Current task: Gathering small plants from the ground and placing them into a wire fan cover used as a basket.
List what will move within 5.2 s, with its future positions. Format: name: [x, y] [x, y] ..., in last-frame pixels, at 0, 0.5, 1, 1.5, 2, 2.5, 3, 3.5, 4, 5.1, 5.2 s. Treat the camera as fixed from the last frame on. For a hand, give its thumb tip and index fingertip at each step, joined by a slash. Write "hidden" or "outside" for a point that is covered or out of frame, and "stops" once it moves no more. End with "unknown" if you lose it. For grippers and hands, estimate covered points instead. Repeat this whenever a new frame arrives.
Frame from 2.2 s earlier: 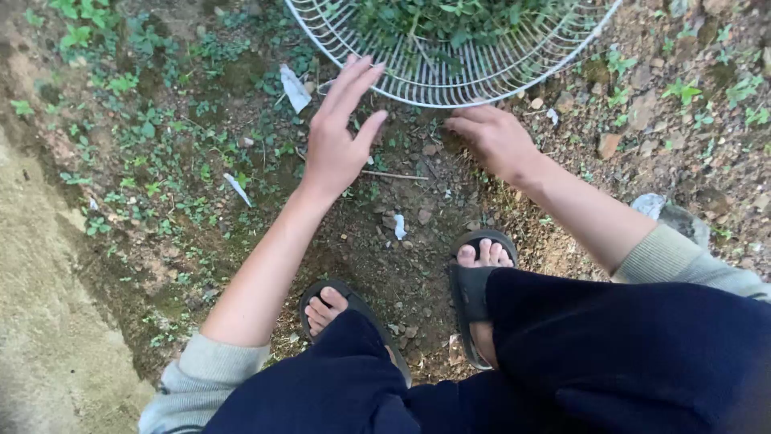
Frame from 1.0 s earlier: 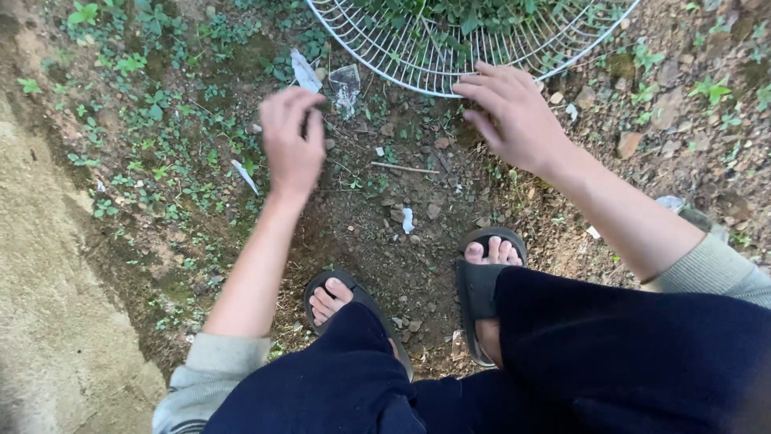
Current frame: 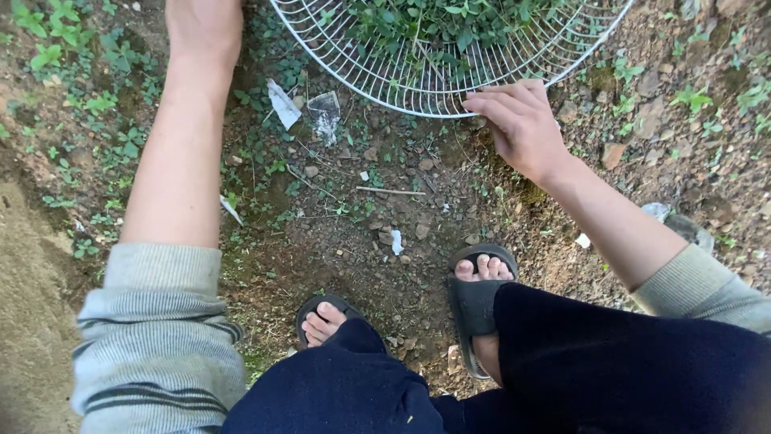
white wire fan cover: [451, 36] [441, 40] [466, 35] [463, 49] [478, 45] [475, 51] [475, 51] [495, 40] [504, 32] [488, 48] [478, 52]
left hand: [255, 2]/[259, 7] [207, 59]/[210, 59] [282, 26]/[277, 6] [261, 110]/[264, 102] unknown
right hand: [494, 118]/[467, 104] [485, 116]/[464, 104] [490, 116]/[462, 105] [486, 111]/[464, 106] [489, 112]/[469, 105] [489, 112]/[468, 108] [486, 109]/[470, 109] [500, 113]/[481, 109] [504, 116]/[485, 108] [491, 116]/[470, 109] [488, 119]/[470, 112]

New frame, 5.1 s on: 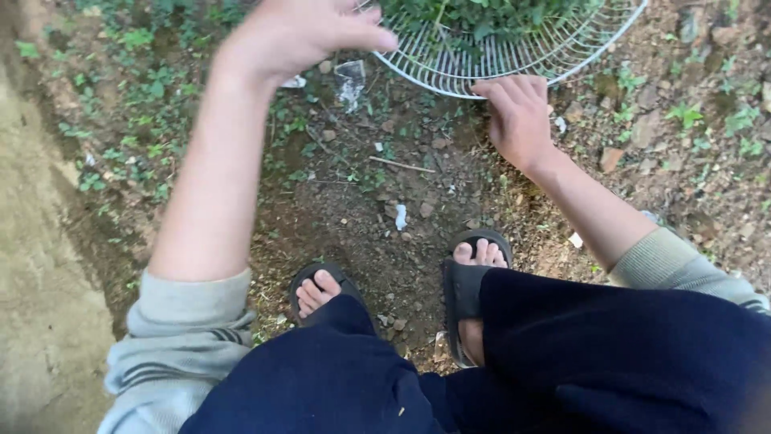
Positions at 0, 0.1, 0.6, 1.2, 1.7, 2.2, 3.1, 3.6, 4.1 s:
white wire fan cover: [500, 29] [490, 31] [481, 32] [470, 45] [464, 51] [455, 57] [473, 60] [508, 21] [508, 21]
left hand: [383, 48]/[381, 17] [356, 51]/[340, 32] [241, 141]/[240, 133] [290, 151]/[276, 135] [284, 158]/[279, 157] [296, 189]/[290, 180] [345, 51]/[347, 59] [345, 219]/[336, 200] [350, 220]/[357, 213]
right hand: [494, 100]/[476, 90] [491, 102]/[475, 93] [473, 103]/[466, 96] [469, 107]/[458, 100] [469, 110]/[456, 104] [466, 107]/[452, 105] [471, 105]/[456, 98] [369, 209]/[360, 201] unknown

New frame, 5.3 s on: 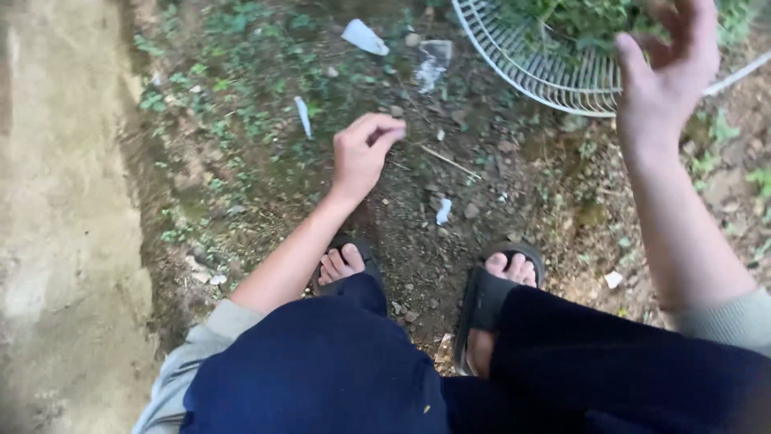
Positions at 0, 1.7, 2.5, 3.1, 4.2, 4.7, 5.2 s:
right hand: [622, 45]/[656, 1] [506, 143]/[496, 126] [499, 150]/[492, 132] [492, 159]/[489, 131] [497, 166]/[500, 128] [499, 172]/[498, 136] [499, 185]/[477, 167]

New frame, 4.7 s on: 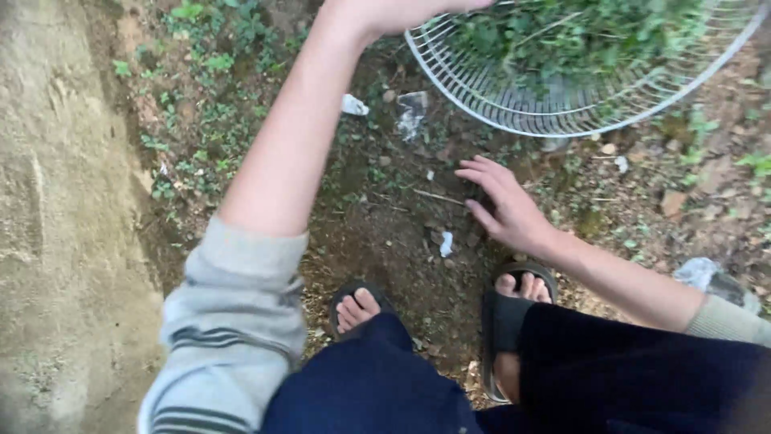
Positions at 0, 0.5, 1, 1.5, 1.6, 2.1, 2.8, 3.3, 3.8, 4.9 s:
left hand: [457, 2]/[433, 8] [321, 230]/[288, 207] [361, 215]/[342, 182] [364, 213]/[347, 181] [364, 215]/[347, 183] [370, 216]/[355, 183] [335, 227]/[327, 205] [374, 218]/[366, 197] [373, 220]/[379, 214] [260, 230]/[236, 215]
right hand: [469, 205]/[460, 173] [476, 216]/[450, 202] [638, 174]/[643, 164] [679, 166]/[676, 159] [686, 166]/[681, 150] [639, 146]/[630, 128] [476, 207]/[456, 185] [475, 211]/[453, 205] [474, 201]/[466, 176] [455, 243]/[441, 225]

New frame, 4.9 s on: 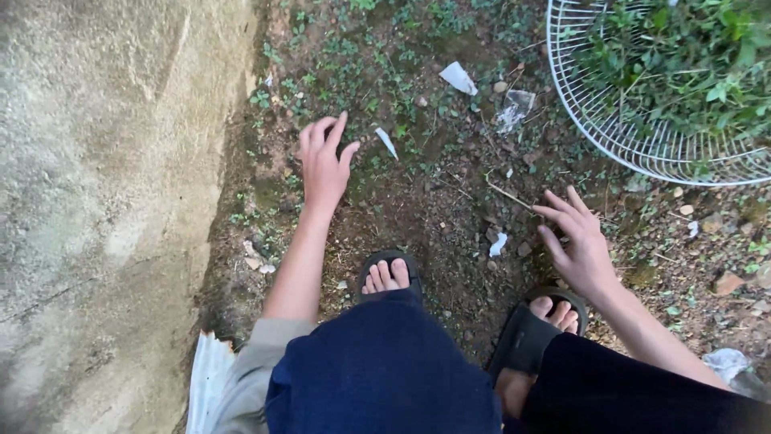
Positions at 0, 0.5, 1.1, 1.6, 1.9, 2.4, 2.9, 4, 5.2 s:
left hand: [357, 142]/[343, 117] [338, 127]/[336, 125] [442, 55]/[444, 29] outside outside [447, 9]/[447, 8] [516, 10]/outside outside [659, 38]/outside
right hand: [540, 231]/[535, 209] [536, 237]/[533, 216] [536, 242]/[529, 220] [536, 240]/[531, 221] [537, 241]/[530, 223] [537, 241]/[530, 224] [540, 242]/[534, 225] [536, 243]/[529, 228] [569, 229]/[568, 214]

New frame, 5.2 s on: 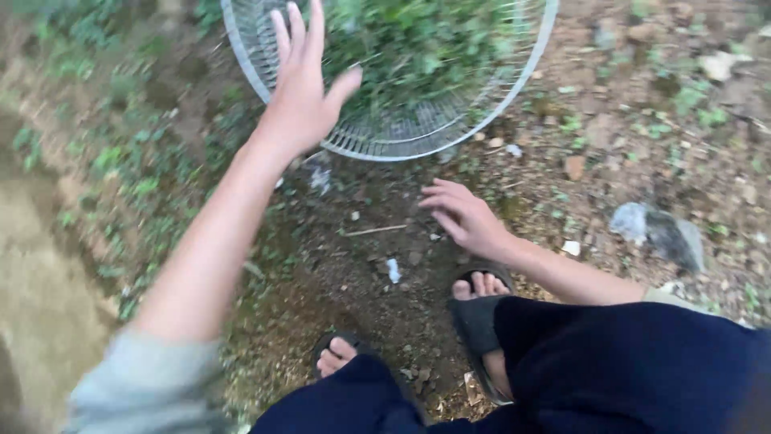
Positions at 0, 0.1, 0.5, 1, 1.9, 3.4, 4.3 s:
white wire fan cover: [392, 51] [392, 51] outside outside outside outside outside
left hand: [344, 59]/[299, 2] [358, 106]/[353, 52] [420, 158]/[439, 131] [386, 152]/[402, 125] [367, 144]/[373, 137] [388, 145]/[404, 116] [394, 143]/[421, 104]
right hand: [435, 214]/[424, 203] [460, 186]/[455, 171] [469, 140]/[470, 117] [511, 127]/[506, 114] [521, 49]/[539, 30] [500, 43]/[522, 4] [604, 67]/[608, 55]

